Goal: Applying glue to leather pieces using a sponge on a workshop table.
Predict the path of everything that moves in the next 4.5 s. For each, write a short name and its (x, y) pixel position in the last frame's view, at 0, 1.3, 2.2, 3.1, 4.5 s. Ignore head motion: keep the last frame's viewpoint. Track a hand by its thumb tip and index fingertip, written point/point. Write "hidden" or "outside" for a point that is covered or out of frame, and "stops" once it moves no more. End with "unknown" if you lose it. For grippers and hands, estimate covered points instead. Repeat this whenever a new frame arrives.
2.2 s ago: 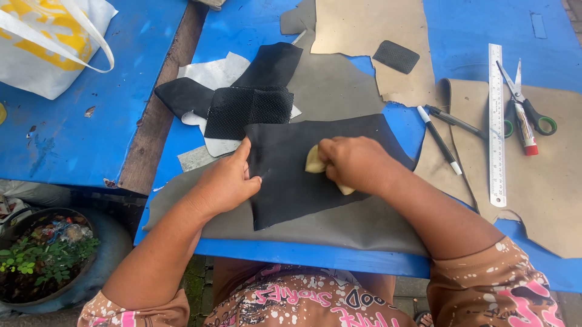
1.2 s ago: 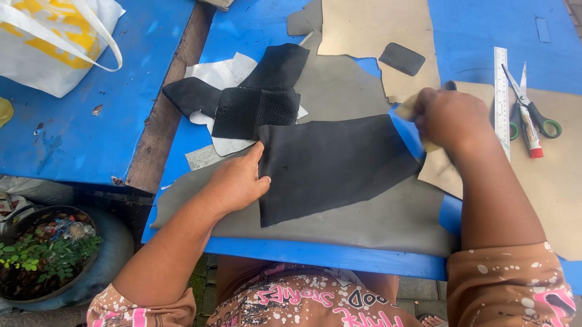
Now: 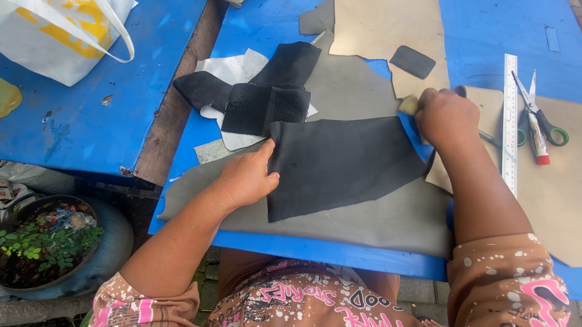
yellow sponge: (410, 106) (372, 130) (366, 128) (415, 94) (343, 148)
large smooth black leather piece with pale grey back: (341, 166) (339, 169) (338, 169) (341, 165) (314, 180)
left hand: (273, 175)/(273, 145) (275, 177)/(271, 142) (275, 177)/(271, 142) (274, 159)/(261, 159) (328, 222)/(319, 227)
right hand: (432, 110)/(430, 109) (384, 132)/(386, 132) (380, 130)/(381, 128) (426, 99)/(428, 95) (360, 149)/(360, 144)

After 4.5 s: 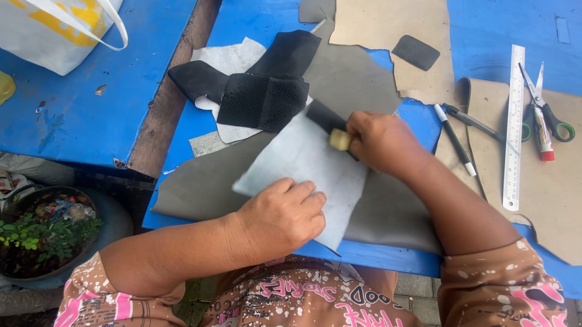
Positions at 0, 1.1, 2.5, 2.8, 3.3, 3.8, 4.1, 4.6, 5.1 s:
yellow sponge: (340, 140) (403, 87) (360, 110) (362, 109) (329, 133) (402, 93) (314, 130) (329, 199) (406, 106)
large smooth black leather piece with pale grey back: (309, 173) (332, 149) (326, 149) (327, 149) (330, 152) (332, 151) (327, 166) (331, 153) (333, 159)
left hand: (321, 215)/(312, 220) (295, 189)/(287, 196) (290, 191)/(293, 193) (289, 191)/(292, 193) (297, 194)/(297, 197) (287, 196)/(288, 200) (298, 213)/(295, 217) (301, 215)/(306, 220) (298, 212)/(312, 222)
right hand: (357, 141)/(357, 136) (417, 98)/(421, 91) (376, 116)/(374, 112) (376, 116)/(374, 112) (343, 142)/(342, 132) (419, 94)/(414, 92) (333, 131)/(327, 131) (348, 190)/(339, 192) (431, 106)/(420, 105)

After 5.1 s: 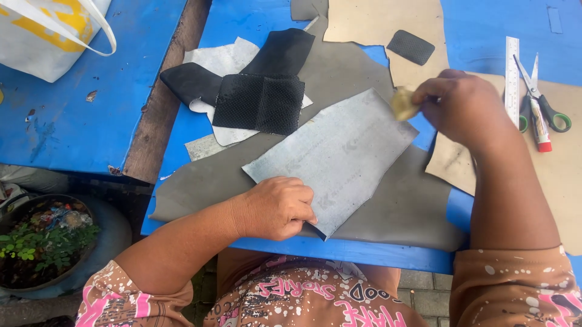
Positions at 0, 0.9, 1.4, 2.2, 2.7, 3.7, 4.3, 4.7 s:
yellow sponge: (404, 104) (404, 83) (413, 78) (398, 78) (328, 137) (305, 163) (359, 160) (428, 106)
large smooth black leather piece with pale grey back: (333, 159) (289, 142) (313, 152) (294, 129) (312, 167) (313, 173) (314, 174) (325, 166)
left hand: (299, 214)/(313, 223) (236, 151)/(254, 163) (322, 114)/(361, 111) (299, 190)/(299, 187) (313, 235)/(318, 227) (284, 275)/(302, 222) (267, 254)/(290, 217) (290, 217)/(306, 206)
right hand: (429, 103)/(418, 102) (426, 94)/(418, 86) (429, 91)/(424, 83) (414, 93)/(410, 84) (341, 140)/(342, 135) (325, 167)/(314, 163) (379, 169)/(371, 160) (445, 117)/(442, 108)

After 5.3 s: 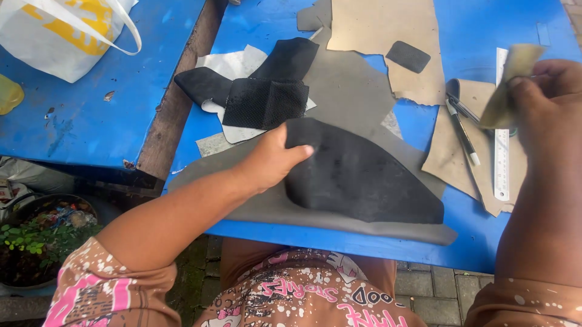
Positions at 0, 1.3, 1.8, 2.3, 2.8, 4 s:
yellow sponge: (509, 86) (348, 151) (299, 168) (407, 180) (412, 134) (348, 139)
large smooth black leather piece with pale grey back: (356, 177) (305, 186) (297, 189) (306, 189) (323, 194) (324, 151)
left hand: (309, 147)/(314, 130) (245, 169)/(244, 119) (239, 162)/(237, 116) (263, 159)/(267, 115) (344, 161)/(339, 158) (276, 191)/(265, 212)
right hand: (520, 81)/(533, 68) (360, 159)/(363, 151) (318, 162)/(297, 161) (424, 175)/(408, 173) (414, 130)/(405, 115) (360, 142)/(364, 142)

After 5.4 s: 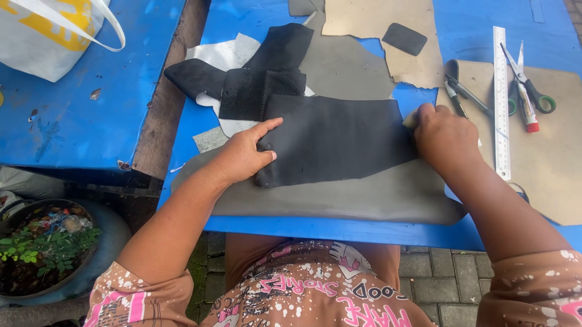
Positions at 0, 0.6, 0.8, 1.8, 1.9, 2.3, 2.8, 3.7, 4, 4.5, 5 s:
yellow sponge: (411, 120) (400, 88) (394, 94) (342, 131) (350, 120) (411, 85) (380, 114) (385, 109) (383, 110) (382, 110) (431, 89)
large smooth black leather piece with pale grey back: (333, 141) (334, 141) (333, 141) (328, 140) (326, 140) (329, 139) (291, 157) (241, 141) stops
small textured black leather piece with pale back: (261, 91) (261, 91) (261, 91) (261, 91) (261, 91) (261, 91) (261, 91) (277, 94) (278, 92) (277, 73) (354, 104)
left hand: (275, 156)/(282, 120) (271, 142)/(268, 109) (269, 140)/(261, 108) (274, 150)/(275, 106) (271, 148)/(275, 107) (260, 149)/(273, 104) (219, 149)/(229, 102) (254, 94)/(262, 69) (256, 89)/(261, 65) (253, 57)/(258, 24) (342, 79)/(348, 61)
right hand: (425, 127)/(431, 122) (415, 93)/(419, 93) (403, 102)/(408, 99) (352, 134)/(356, 137) (363, 122)/(367, 126) (423, 92)/(422, 87) (393, 117)/(392, 112) (399, 117)/(393, 93) (397, 119)/(388, 96) (396, 118)/(388, 96) (436, 79)/(448, 64)

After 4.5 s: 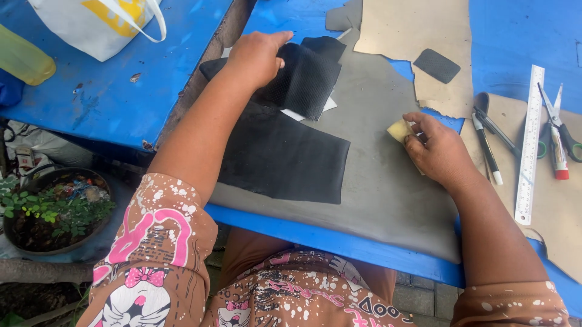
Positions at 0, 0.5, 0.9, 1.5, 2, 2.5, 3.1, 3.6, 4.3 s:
yellow sponge: (399, 131) (452, 117) (345, 160) (343, 152) (352, 161) (453, 120) (376, 130) (374, 124) (432, 111)
small textured black leather piece with pale back: (300, 80) (368, 119) (357, 172) (354, 173) (354, 168) (381, 114) (361, 165) (360, 163) (367, 186)
left hand: (281, 62)/(290, 32) (361, 93)/(370, 77) (332, 161)/(343, 121) (329, 157)/(336, 112) (334, 157)/(340, 124) (339, 128)/(364, 119) (346, 189)/(340, 197) (349, 187)/(342, 197) (375, 154)/(390, 151)
right hand: (412, 140)/(407, 118) (459, 107)/(473, 95) (356, 165)/(355, 157) (357, 158)/(356, 156) (364, 167)/(361, 162) (466, 117)/(469, 112) (387, 138)/(392, 136) (387, 127)/(391, 131) (440, 123)/(444, 116)

